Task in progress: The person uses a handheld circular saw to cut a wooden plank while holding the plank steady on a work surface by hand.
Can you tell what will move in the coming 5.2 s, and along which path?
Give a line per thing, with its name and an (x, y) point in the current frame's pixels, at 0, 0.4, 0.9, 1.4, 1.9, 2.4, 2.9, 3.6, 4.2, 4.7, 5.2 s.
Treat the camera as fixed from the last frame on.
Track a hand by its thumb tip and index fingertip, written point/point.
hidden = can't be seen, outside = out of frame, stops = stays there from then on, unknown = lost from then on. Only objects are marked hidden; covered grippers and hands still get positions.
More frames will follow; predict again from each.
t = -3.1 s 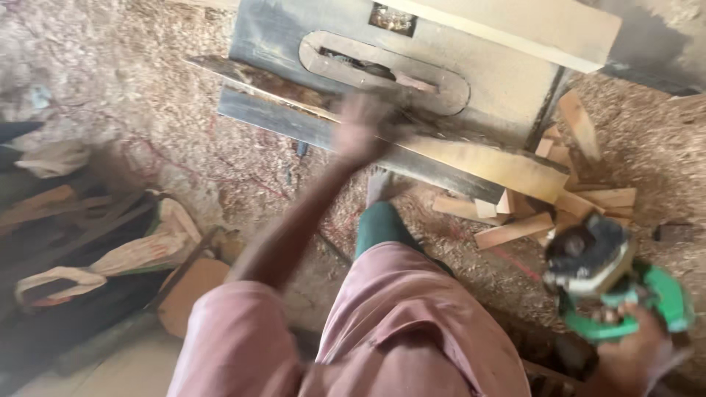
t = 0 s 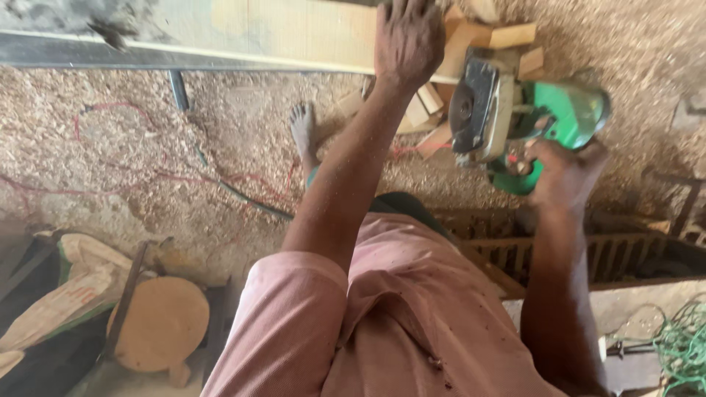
left hand: (434, 18)/(432, 9) (437, 19)/(436, 10) (432, 32)/(428, 35) (436, 38)/(434, 37) (436, 42)/(436, 37) (440, 49)/(443, 36) (444, 59)/(444, 48) (440, 47)/(439, 35) (429, 38)/(430, 27) (437, 42)/(437, 30) (434, 42)/(438, 26)
right hand: (540, 142)/(546, 116) (532, 145)/(536, 129) (530, 131)/(535, 118) (536, 122)/(543, 111) (539, 115)/(546, 103) (544, 111)/(552, 97) (550, 97)/(559, 78) (556, 70)/(564, 50) (536, 120)/(538, 112) (544, 98)/(550, 81) (549, 55)/(563, 26)

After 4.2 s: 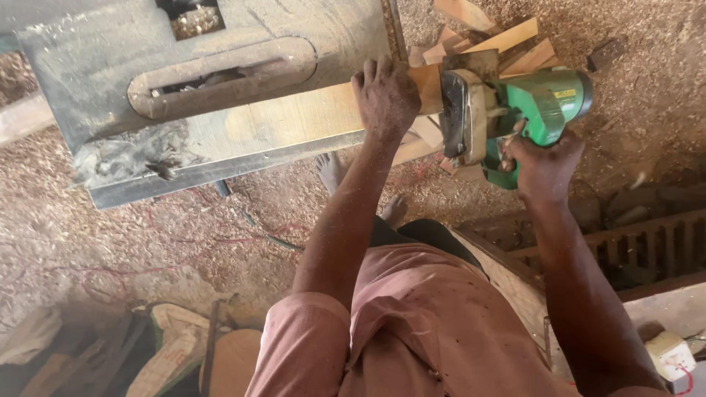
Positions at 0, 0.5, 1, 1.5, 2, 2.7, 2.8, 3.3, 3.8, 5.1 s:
left hand: (403, 81)/(403, 71) (411, 83)/(409, 72) (407, 84)/(409, 69) (405, 83)/(402, 76) (417, 103)/(409, 108) (347, 132)/(283, 122) (343, 177)/(301, 155) (303, 120)/(309, 91) (384, 89)/(380, 71) (401, 85)/(395, 85)
right hand: (517, 136)/(516, 128) (517, 115)/(517, 100) (512, 75)/(518, 48) (509, 142)/(517, 122) (579, 203)/(591, 184) (595, 209)/(595, 205) (594, 204)/(595, 200) (576, 214)/(579, 193) (548, 215)/(549, 191) (525, 172)/(525, 150)

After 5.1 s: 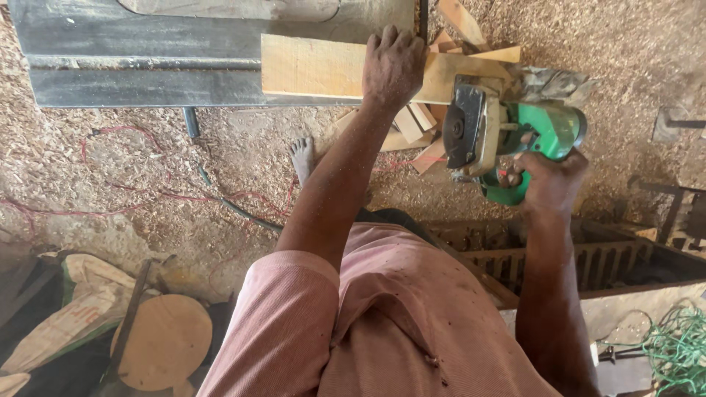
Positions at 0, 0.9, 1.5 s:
right hand: (527, 155)/(530, 135) (519, 148)/(520, 135) (528, 134)/(529, 117)

